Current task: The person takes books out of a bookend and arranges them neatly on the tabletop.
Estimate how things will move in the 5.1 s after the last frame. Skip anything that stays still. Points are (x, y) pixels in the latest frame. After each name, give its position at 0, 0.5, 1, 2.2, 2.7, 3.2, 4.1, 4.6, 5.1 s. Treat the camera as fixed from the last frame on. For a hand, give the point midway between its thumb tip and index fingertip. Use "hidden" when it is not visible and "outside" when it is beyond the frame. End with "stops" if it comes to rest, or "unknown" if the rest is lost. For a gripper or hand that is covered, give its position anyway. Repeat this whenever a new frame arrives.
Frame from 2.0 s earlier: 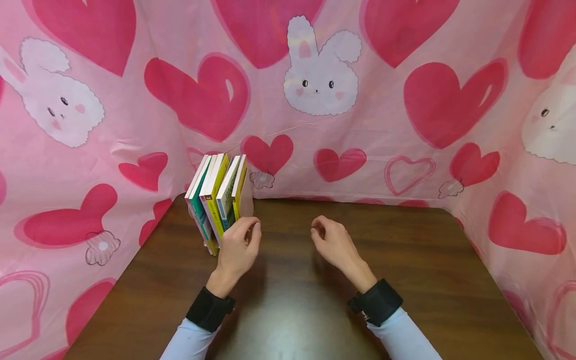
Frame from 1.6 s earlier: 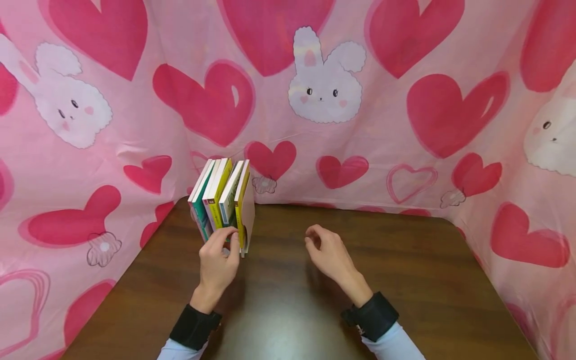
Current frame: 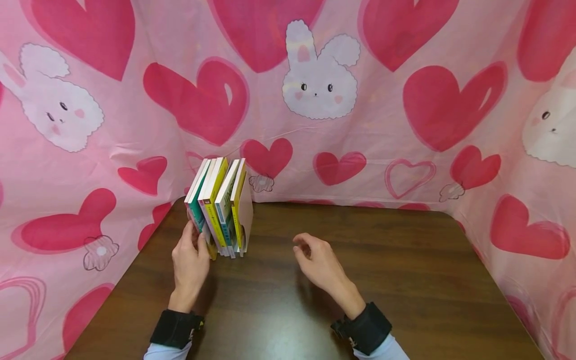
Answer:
pink picture book with crab cover: (193, 195) (192, 196) (193, 198) (194, 207) (194, 217) (194, 217) (192, 221) (192, 224) (191, 227)
left hand: (198, 226) (197, 228) (198, 227) (201, 237) (197, 245) (201, 239) (199, 242) stops

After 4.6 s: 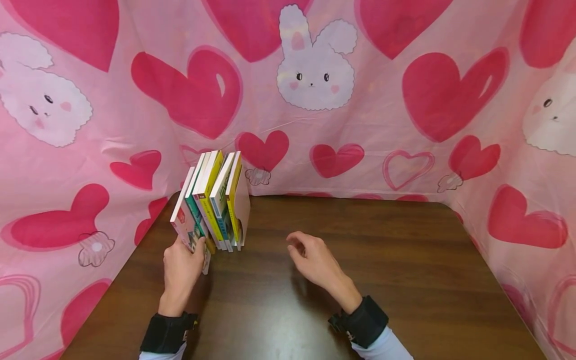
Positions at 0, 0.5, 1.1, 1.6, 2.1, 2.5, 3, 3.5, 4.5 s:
pink picture book with crab cover: (187, 219) (186, 222) (185, 227) (183, 231) (182, 236) (178, 240) (175, 247) (172, 256) (180, 274)
left hand: (194, 236) (193, 239) (189, 243) (185, 247) (180, 252) (177, 257) (173, 263) (168, 276) (175, 289)

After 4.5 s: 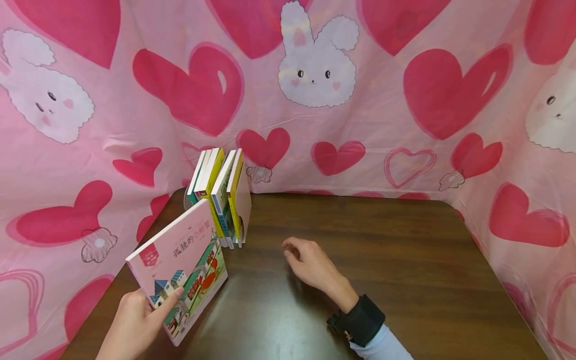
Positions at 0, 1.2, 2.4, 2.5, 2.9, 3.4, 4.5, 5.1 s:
pink picture book with crab cover: (182, 270) (225, 270) (248, 266) (250, 264) (260, 255) (272, 243) (295, 234) (304, 230)
left hand: (177, 285) (217, 277) (233, 262) (236, 259) (242, 251) (244, 245) (266, 231) (275, 225)
right hand: (282, 253) (264, 267) (279, 259) (281, 257) (290, 250) (302, 241) (323, 235) (331, 232)

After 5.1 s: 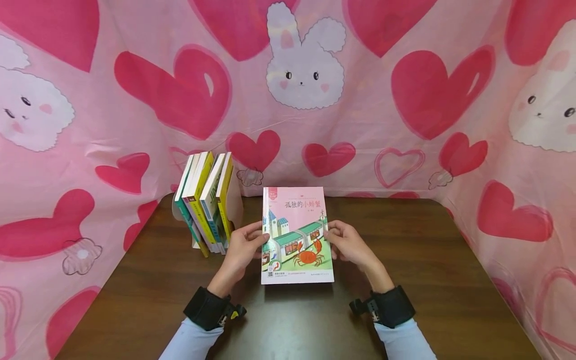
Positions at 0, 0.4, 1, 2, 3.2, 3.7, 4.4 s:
pink picture book with crab cover: (296, 233) (299, 234) (301, 237) (303, 242) stops
left hand: (267, 229) (268, 232) (274, 237) (279, 245) stops
right hand: (324, 234) (325, 235) (327, 240) (326, 248) (326, 250) stops

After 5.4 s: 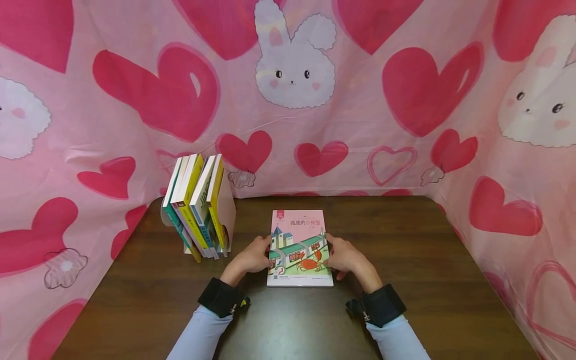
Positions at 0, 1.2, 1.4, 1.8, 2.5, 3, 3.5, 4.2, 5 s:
left hand: (274, 254) (273, 246) (276, 240) (276, 248) (261, 250) (238, 248) (211, 247) (182, 245) (182, 235)
right hand: (325, 252) (323, 245) (321, 242) (309, 239) (295, 244) (285, 246) stops

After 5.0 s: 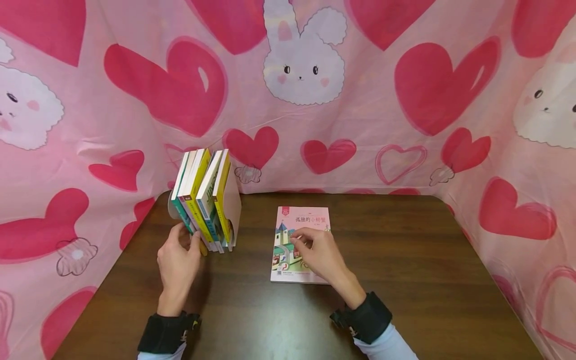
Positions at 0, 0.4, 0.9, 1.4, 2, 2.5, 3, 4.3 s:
teal and yellow illustrated book: (184, 205) (182, 206) (181, 211) (182, 212) (179, 218) (180, 218) (180, 218) (175, 224)
left hand: (189, 228) (186, 227) (184, 236) (187, 230) (185, 239) (187, 236) (187, 232) (181, 236)
right hand: (290, 243) (288, 245) (286, 246) (287, 245) (282, 248) (280, 249) (280, 249) (277, 253)

